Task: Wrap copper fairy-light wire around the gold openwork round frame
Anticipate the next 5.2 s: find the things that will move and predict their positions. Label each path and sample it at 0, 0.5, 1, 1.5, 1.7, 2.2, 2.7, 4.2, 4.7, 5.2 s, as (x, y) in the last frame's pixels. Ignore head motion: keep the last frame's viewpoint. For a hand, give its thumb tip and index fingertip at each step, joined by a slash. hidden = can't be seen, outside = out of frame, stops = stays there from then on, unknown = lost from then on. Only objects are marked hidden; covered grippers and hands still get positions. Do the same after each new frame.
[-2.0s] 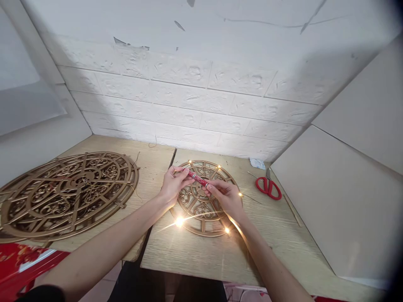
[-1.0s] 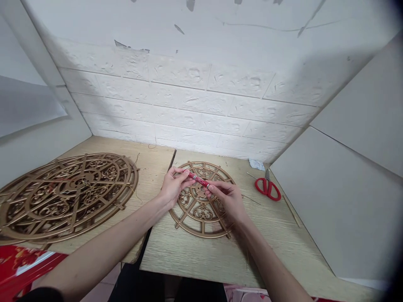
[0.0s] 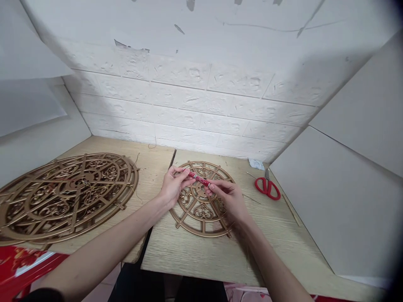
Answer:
red battery pack: (199, 179) (199, 179) (199, 181) (192, 171) (190, 170) (189, 171) (180, 171) (183, 174) stops
copper fairy-light wire: (210, 186) (210, 186) (210, 188) (227, 177) (228, 176) (230, 176) (231, 175) (240, 195) (236, 190) (231, 179)
left hand: (190, 169)/(183, 171) (191, 170)/(183, 172) (191, 171)/(184, 172) (184, 166)/(182, 165) (184, 165)/(182, 164) (181, 165)/(181, 164) (177, 161)/(175, 159) (180, 161)/(176, 159) stops
right hand: (210, 186)/(205, 181) (209, 186)/(205, 182) (210, 187)/(206, 182) (238, 179)/(234, 172) (238, 176)/(236, 172) (238, 173)/(236, 170) (242, 172)/(240, 168) (243, 195)/(244, 198) (240, 191)/(236, 193) (234, 180)/(232, 181)

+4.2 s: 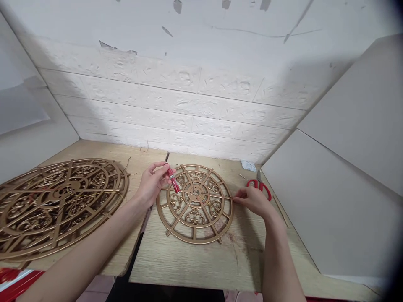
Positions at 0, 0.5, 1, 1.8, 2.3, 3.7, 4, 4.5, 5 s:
red battery pack: (174, 180) (173, 180) (173, 180) (174, 185) (179, 196) (180, 205) (184, 212) (187, 214) (187, 214)
copper fairy-light wire: (232, 199) (228, 195) (222, 184) (226, 180) (205, 181) (227, 181) (213, 183) (199, 193) (199, 195)
left hand: (171, 167)/(167, 165) (169, 166)/(166, 164) (171, 166)/(167, 165) (175, 169)/(178, 172) (188, 181)/(190, 178) (191, 187)/(193, 185) (197, 195)/(199, 192) (198, 199)/(202, 186) (198, 200)/(200, 192)
right hand: (235, 198)/(236, 201) (232, 196)/(228, 197) (226, 185)/(224, 185) (234, 179)/(234, 175) (210, 185)/(210, 182) (252, 171)/(253, 170) (221, 180)/(220, 176) (201, 193)/(198, 195) (201, 194)/(198, 196)

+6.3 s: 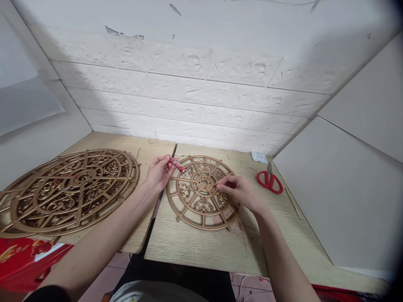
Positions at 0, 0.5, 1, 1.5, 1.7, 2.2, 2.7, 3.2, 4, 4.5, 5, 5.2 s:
red battery pack: (176, 164) (183, 168) (191, 175) (193, 176) (193, 176) (195, 180) (185, 173) (181, 173) hidden hidden (193, 181) (190, 181)
copper fairy-light wire: (217, 185) (206, 186) (200, 186) (202, 186) (201, 187) (201, 190) (207, 180) (215, 171) (247, 181) (244, 183) (201, 181) (200, 180)
left hand: (171, 157)/(169, 158) (175, 161)/(172, 163) (185, 164)/(179, 167) (186, 163)/(180, 166) (188, 164)/(182, 166) (191, 167)/(185, 170) (180, 162)/(179, 163) (182, 159)/(180, 157) (204, 197)/(205, 185) (201, 189)/(202, 190) (200, 184)/(201, 185) (198, 182)/(200, 183)
right hand: (216, 186)/(216, 188) (208, 186)/(205, 186) (201, 187)/(200, 190) (201, 187)/(201, 191) (201, 188)/(201, 191) (202, 194)/(196, 183) (213, 183)/(208, 173) (218, 175)/(218, 164) (260, 162)/(253, 161) (243, 169)/(241, 166) (201, 181)/(200, 181) (200, 183)/(199, 184)

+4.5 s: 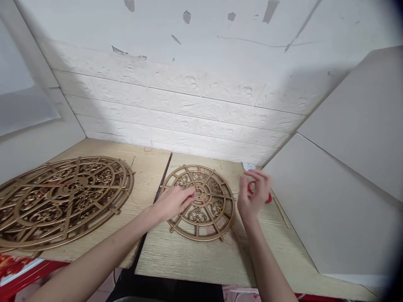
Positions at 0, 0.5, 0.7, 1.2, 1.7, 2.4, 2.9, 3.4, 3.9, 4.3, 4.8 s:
red battery pack: hidden (188, 191) (185, 190) (179, 185) (170, 192) (172, 198) (177, 178) (191, 187) (190, 191) (189, 191) (194, 194)
copper fairy-light wire: (235, 193) (195, 190) (194, 190) (195, 186) (199, 185) (223, 185) (206, 181) (200, 191) (200, 193) stops
left hand: (194, 199)/(196, 200) (194, 194)/(195, 194) (193, 192)/(194, 192) (191, 184)/(193, 177) (188, 184)/(184, 181) (187, 177)/(185, 185) (186, 176)/(188, 178) (195, 191)/(201, 184) (196, 193)/(204, 184) (195, 194)/(202, 182) (196, 198)/(205, 191)
right hand: (234, 179)/(232, 177) (195, 191)/(194, 191) (194, 193)/(193, 193) (199, 188)/(199, 188) (207, 185)/(207, 184) (234, 178)/(233, 174) (213, 185)/(211, 182) (201, 191)/(199, 193) (200, 192)/(199, 196) (202, 191)/(200, 196) (201, 193)/(201, 198)

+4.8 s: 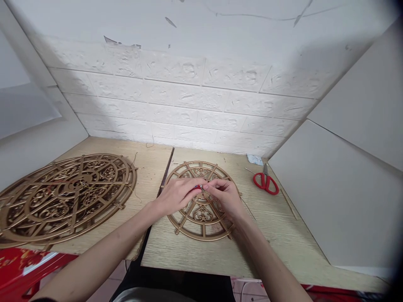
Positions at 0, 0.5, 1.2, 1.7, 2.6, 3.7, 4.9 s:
red battery pack: (196, 187) (193, 186) (174, 177) (172, 174) (178, 179) (189, 201) (186, 189)
copper fairy-light wire: (205, 186) (204, 186) (214, 192) (212, 183) (206, 196) (203, 188) (197, 195)
left hand: (199, 191)/(208, 184) (200, 189)/(204, 185) (177, 162)/(174, 160) (173, 159)/(171, 157) (185, 165)/(186, 157) (202, 189)/(208, 182) (195, 174)/(194, 171)
right hand: (204, 185)/(204, 191) (205, 184)/(202, 186) (216, 195)/(213, 190) (214, 184)/(211, 184) (207, 197)/(206, 197) (204, 189)/(203, 187) (198, 194)/(200, 198)

